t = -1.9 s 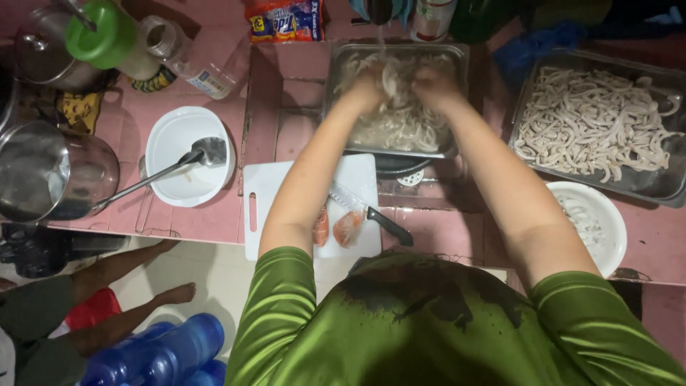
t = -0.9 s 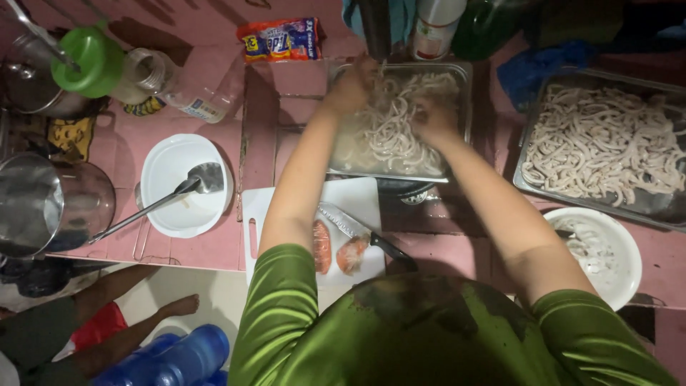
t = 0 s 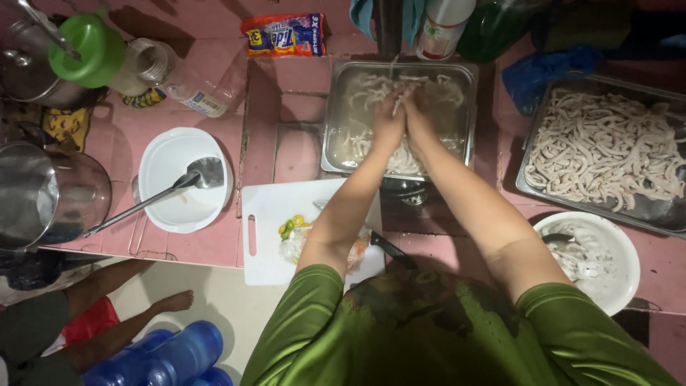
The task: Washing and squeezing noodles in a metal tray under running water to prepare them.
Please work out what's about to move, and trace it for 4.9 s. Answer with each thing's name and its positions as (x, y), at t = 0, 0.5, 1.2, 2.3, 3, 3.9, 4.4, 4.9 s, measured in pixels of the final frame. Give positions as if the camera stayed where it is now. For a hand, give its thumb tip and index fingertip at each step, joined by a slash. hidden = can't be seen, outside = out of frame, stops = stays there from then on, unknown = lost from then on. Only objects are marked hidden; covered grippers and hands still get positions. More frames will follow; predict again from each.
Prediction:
handful of pale noodles: (400, 103) (406, 89) (429, 76) (668, 115) (605, 159) hidden hidden hidden
handful of pale noodles: hidden hidden hidden (424, 153) (424, 153) (381, 141) (395, 138) (397, 137)
left hand: (403, 96)/(400, 88) (413, 84)/(411, 73) (437, 73)/(438, 60) outside (578, 160)/(573, 140) (383, 110)/(360, 84) (395, 137)/(378, 110) (401, 157)/(385, 119)
right hand: (405, 89)/(408, 93) (429, 67)/(418, 74) (459, 56)/(445, 61) outside (628, 192)/(627, 168) (382, 125)/(391, 87) (409, 136)/(409, 110) (404, 156)/(413, 117)

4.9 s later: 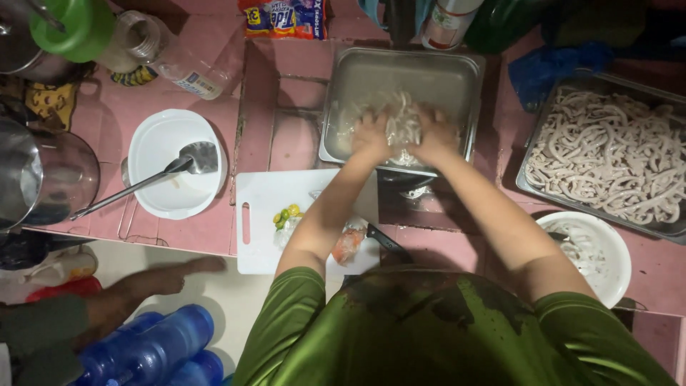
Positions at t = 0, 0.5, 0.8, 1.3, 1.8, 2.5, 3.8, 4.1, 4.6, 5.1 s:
handful of pale noodles: (402, 125) (408, 98) (408, 88) (431, 75) (441, 96) (629, 164) hidden hidden hidden hidden
left hand: (403, 146)/(388, 107) (411, 97)/(407, 91) (409, 80)/(405, 74) (429, 61)/(430, 60) (433, 82)/(429, 74) (636, 137)/(654, 127) (390, 72)/(390, 76) (375, 91)/(372, 76) (394, 139)/(389, 109) (404, 133)/(392, 108)
right hand: (406, 145)/(418, 106) (417, 95)/(412, 99) (421, 73)/(429, 74) (442, 68)/(432, 71) (444, 76)/(433, 81) (673, 124)/(664, 132) (452, 100)/(454, 84) (403, 93)/(418, 66) (402, 123)/(408, 103) (400, 126)/(400, 117)

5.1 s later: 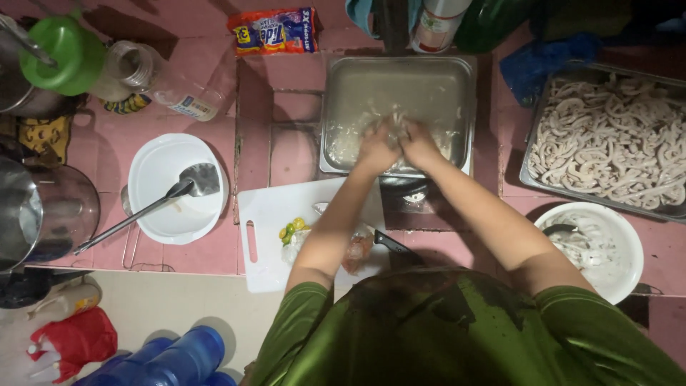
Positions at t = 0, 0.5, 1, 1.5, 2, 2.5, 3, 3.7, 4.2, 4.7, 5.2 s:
handful of pale noodles: (397, 131) (395, 127) (413, 118) (404, 118) (462, 98) (622, 140) hidden hidden hidden hidden hidden
small handful of pale noodles: hidden hidden hidden hidden hidden hidden hidden hidden (405, 146) (417, 145) (417, 129)
left hand: (405, 137)/(391, 114) (385, 99)/(385, 103) (409, 83)/(401, 88) (397, 98)/(402, 101) (453, 73)/(452, 68) (607, 130)/(629, 126) (478, 96)/(472, 100) (378, 108)/(370, 95) (401, 146)/(387, 123) (420, 149)/(418, 130) (426, 129)/(419, 114)
right hand: (401, 131)/(399, 122) (399, 103)/(401, 105) (421, 93)/(415, 103) (422, 90)/(421, 91) (488, 73)/(488, 68) (666, 117)/(660, 103) (516, 89)/(514, 75) (381, 110)/(384, 93) (410, 161)/(408, 136) (407, 160)/(411, 132) (431, 128)/(425, 119)

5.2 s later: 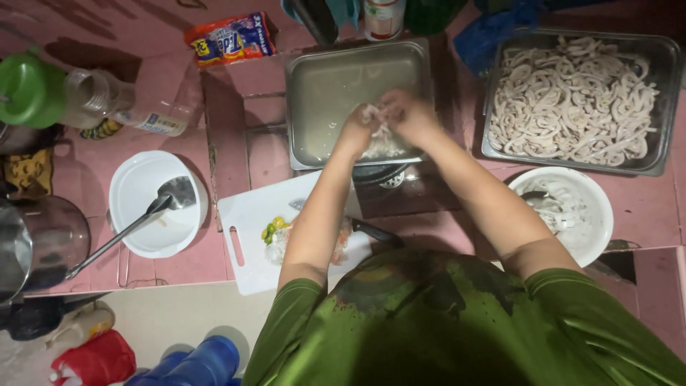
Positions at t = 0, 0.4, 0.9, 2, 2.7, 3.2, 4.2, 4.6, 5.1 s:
small handful of pale noodles: (377, 118) (393, 116) (401, 97) (376, 85) (398, 124) (377, 133) (415, 115) (512, 66) hidden
left hand: (387, 117)/(380, 104) (390, 112)/(397, 97) (345, 82)/(344, 71) (331, 106)/(329, 98) (349, 143)/(348, 136) (375, 122)/(379, 119) (420, 113)/(419, 104) (388, 103)/(402, 81) (321, 104)/(323, 84)
right hand: (388, 115)/(382, 108) (394, 80)/(382, 94) (404, 79)/(395, 82) (371, 99)/(370, 70) (395, 140)/(388, 131) (375, 141)/(376, 126) (414, 87)/(403, 87) (522, 42)/(527, 44) (450, 92)/(456, 64)

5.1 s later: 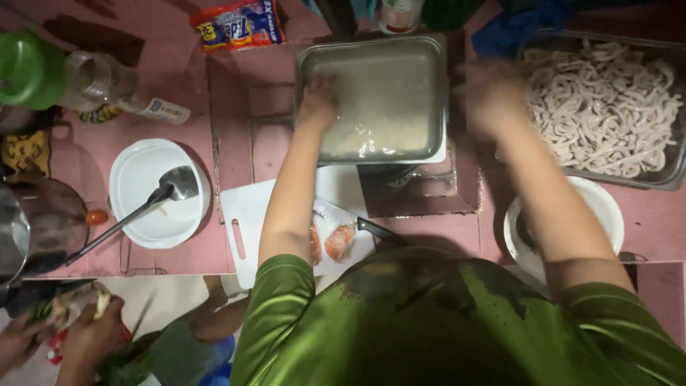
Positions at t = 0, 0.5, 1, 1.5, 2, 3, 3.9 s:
few pale noodle scraps: hidden (366, 128) (391, 119) (458, 87) (627, 80) hidden hidden
left hand: (330, 100)/(333, 79) (356, 137)/(359, 129) (380, 125)/(384, 117) (345, 112)/(348, 97) (342, 130)/(348, 126) (361, 123)/(363, 118) (419, 114)/(432, 108)
right hand: (465, 94)/(474, 66) (371, 117)/(366, 114) (397, 109)/(392, 106) (446, 72)/(445, 77) (593, 66)/(610, 68) (387, 104)/(383, 109) (408, 111)/(397, 105)

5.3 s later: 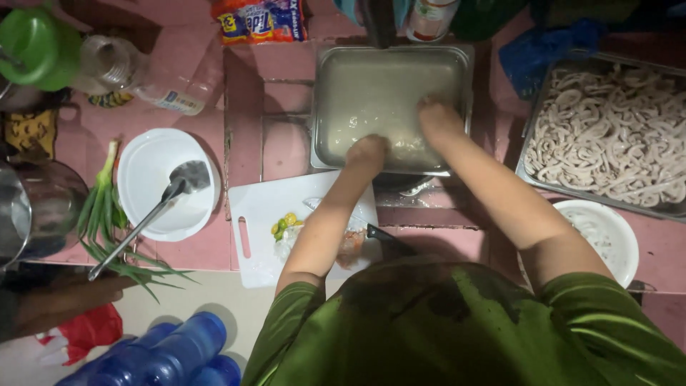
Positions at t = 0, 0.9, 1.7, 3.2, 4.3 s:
left hand: (378, 152)/(378, 152) (358, 134)/(361, 131) (372, 110)/(367, 97) (346, 131)/(348, 129) (415, 144)/(420, 129)
right hand: (426, 108)/(423, 110) (408, 150)/(400, 144) (465, 111)/(463, 101) (382, 118)/(377, 113) (397, 141)/(390, 137)

